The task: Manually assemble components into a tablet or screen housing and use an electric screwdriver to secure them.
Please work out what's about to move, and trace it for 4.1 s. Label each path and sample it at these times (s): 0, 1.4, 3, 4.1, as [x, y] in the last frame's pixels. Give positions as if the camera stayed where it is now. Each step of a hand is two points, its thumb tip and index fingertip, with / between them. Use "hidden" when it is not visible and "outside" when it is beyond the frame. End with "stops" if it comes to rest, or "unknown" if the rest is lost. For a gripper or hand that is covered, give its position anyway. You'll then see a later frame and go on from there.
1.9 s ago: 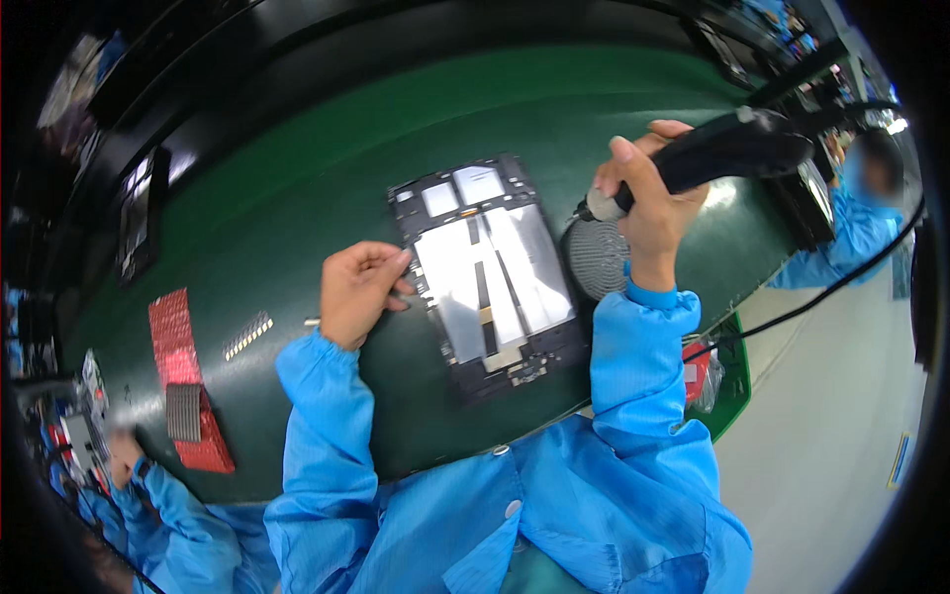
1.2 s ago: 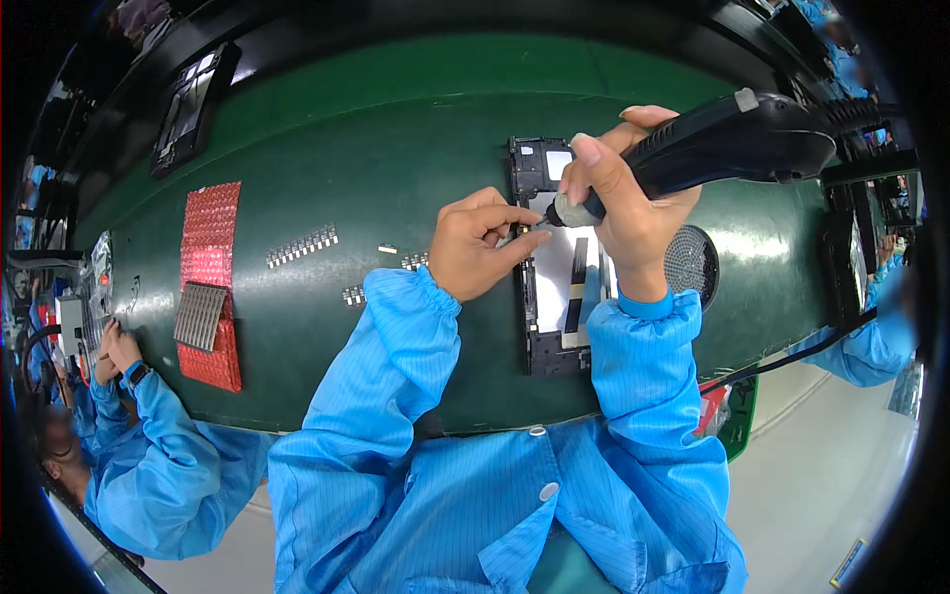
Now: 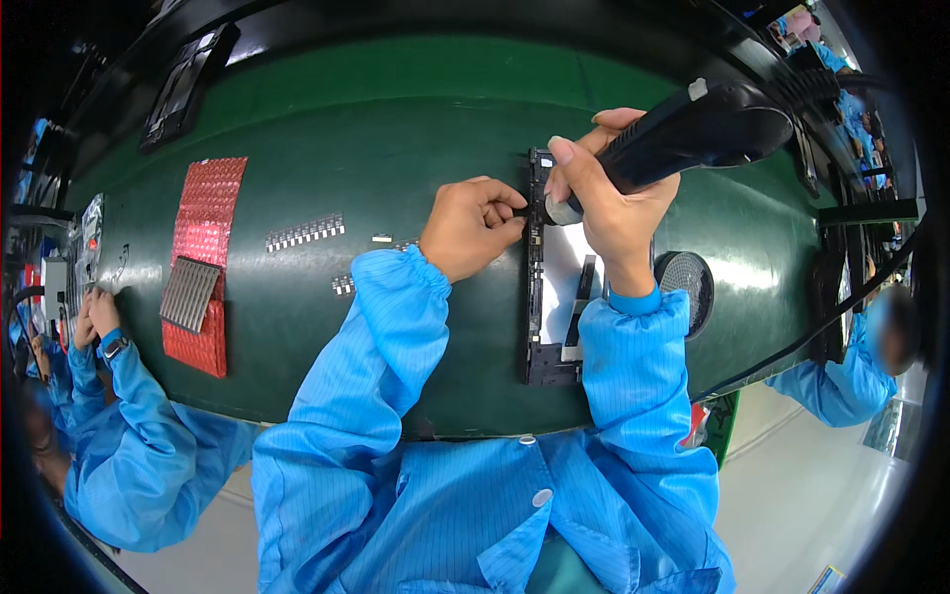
black electric screwdriver: [675, 141] [661, 142] [663, 156] [671, 186]
right hand: [558, 146]/[590, 117] [527, 166]/[561, 125] [687, 207]/[577, 128] [525, 206]/[569, 158]

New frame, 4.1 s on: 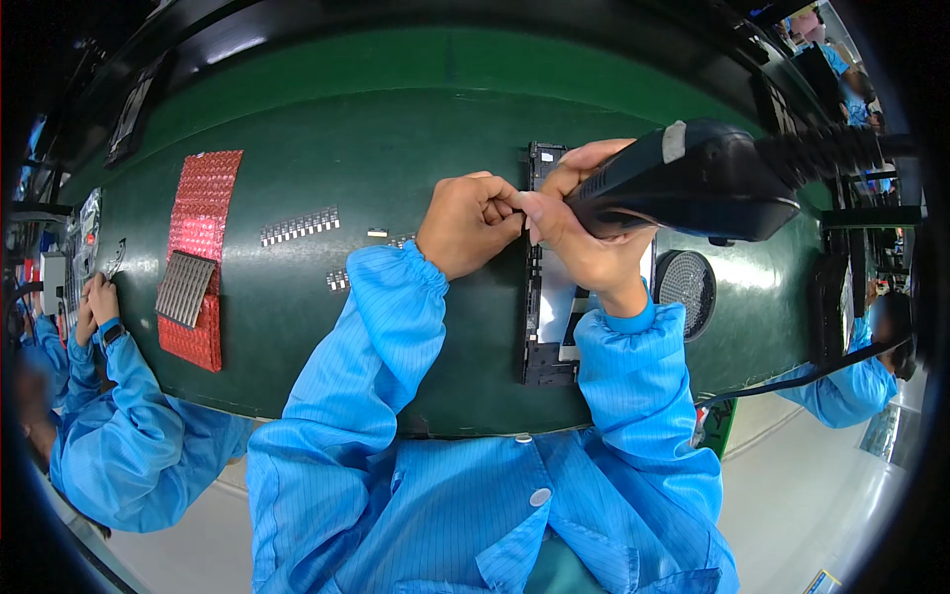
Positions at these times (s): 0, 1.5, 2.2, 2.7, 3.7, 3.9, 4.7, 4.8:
black electric screwdriver: [675, 181] [822, 225] [846, 260] [767, 148] [703, 124] [699, 119] [777, 209] [796, 249]
tablet housing with silver panel: [572, 282] [572, 282] [612, 96] [561, 22] stops
small metal bracket: [377, 233] [377, 233] hidden hidden [495, 204] [534, 208] [532, 199] [532, 198]
left hand: [515, 219]/[517, 206] [500, 213]/[496, 205] [523, 174]/[529, 140] [413, 114]/[411, 92] [478, 210]/[477, 204] [521, 217]/[518, 208] [522, 204]/[519, 196] [522, 202]/[521, 194]
right hand: [523, 199]/[570, 150] [774, 167]/[798, 160] [816, 201]/[832, 203] [723, 138]/[735, 140] [645, 124]/[666, 121] [642, 119]/[663, 117] [790, 222]/[746, 186] [807, 267]/[764, 216]

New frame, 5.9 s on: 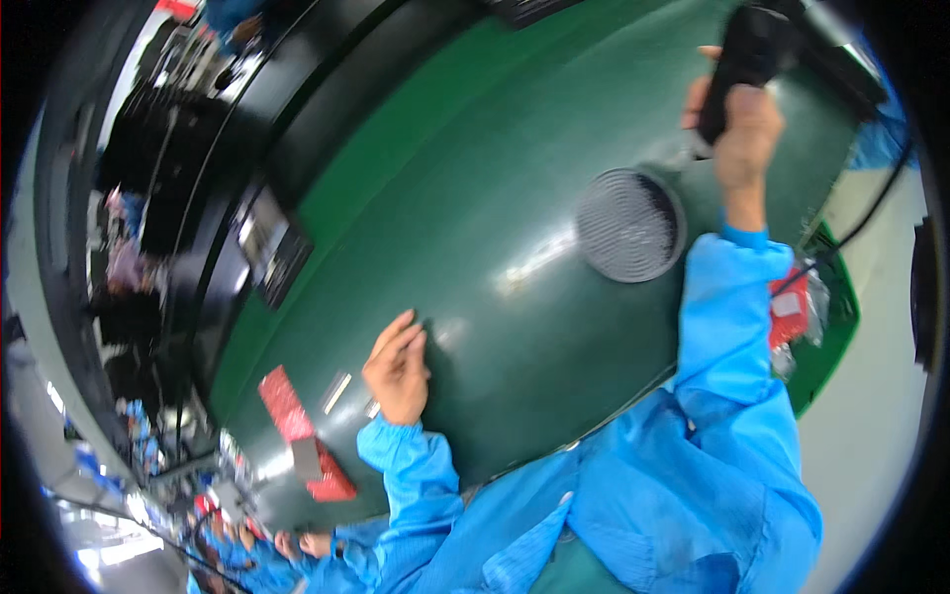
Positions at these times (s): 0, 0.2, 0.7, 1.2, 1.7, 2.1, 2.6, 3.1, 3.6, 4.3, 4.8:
black electric screwdriver: [738, 74] [746, 74] [735, 76] [725, 80] [713, 75] [718, 76] [716, 78] [710, 77] [714, 70] [697, 63] [685, 59]
round gray perforated screw tray: [631, 224] [631, 224] [633, 225] [586, 232] [560, 233] [562, 233] [563, 232] [569, 229] [549, 216] [533, 193] [617, 243]
left hand: [416, 338]/[416, 327] [395, 333]/[371, 313] [664, 270]/[651, 171] [615, 264]/[579, 181] [617, 280]/[591, 200] [629, 333]/[606, 245] [625, 314]/[597, 236] [616, 260]/[571, 174] [597, 246]/[530, 178] [570, 183]/[502, 141] [583, 299]/[571, 265]
right hand: [743, 82]/[709, 62] [756, 83]/[712, 46] [734, 84]/[711, 74] [721, 87]/[697, 71] [713, 85]/[688, 68] [719, 87]/[685, 55] [717, 87]/[685, 55] [706, 89]/[680, 57] [651, 87]/[678, 58] [644, 80]/[677, 53] [637, 82]/[675, 51]

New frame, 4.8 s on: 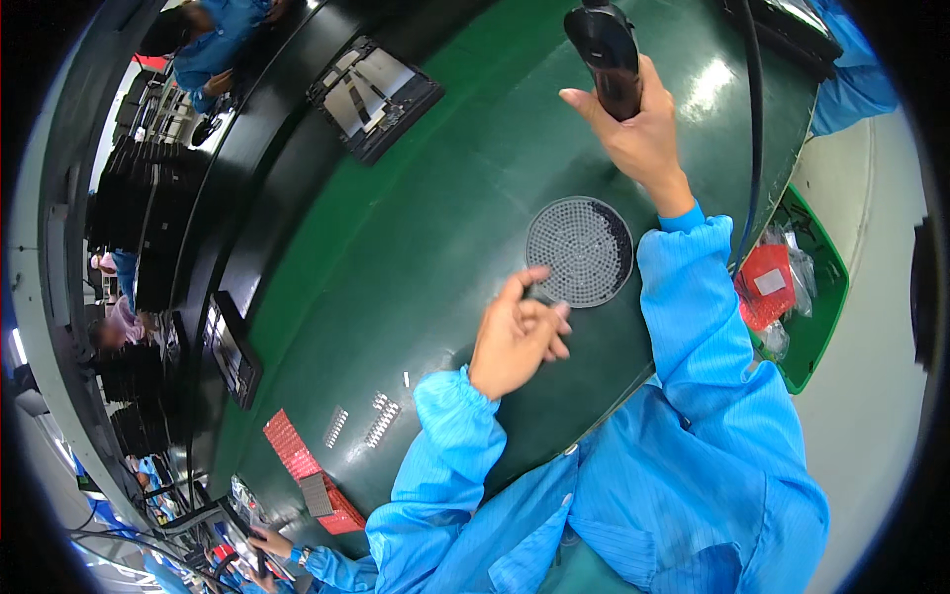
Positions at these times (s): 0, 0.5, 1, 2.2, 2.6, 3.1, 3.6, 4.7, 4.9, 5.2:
black electric screwdriver: [609, 62] [625, 58] [615, 64] [626, 51] [627, 45] [636, 93] [574, 108] [558, 118] [552, 118] [541, 163]
small metal bracket: [407, 379] [407, 379] [407, 379] [407, 379] [386, 377] [400, 354] [416, 345] [372, 325] [389, 361] [426, 353]
left hand: [552, 307]/[539, 277] [473, 397]/[419, 362] [387, 262]/[365, 217] [422, 403]/[405, 391] [379, 386]/[371, 384] [401, 369]/[395, 364] [420, 364]/[411, 364] [372, 339]/[365, 334] [384, 373]/[378, 369] [411, 367]/[405, 359]
right hand: [567, 94]/[599, 58] [574, 87]/[597, 61] [573, 91]/[599, 76] [577, 77]/[596, 48] [578, 76]/[605, 59] [535, 155]/[563, 108] [498, 178]/[515, 128] [494, 188]/[510, 145] [489, 191]/[503, 142] [462, 222]/[471, 152]

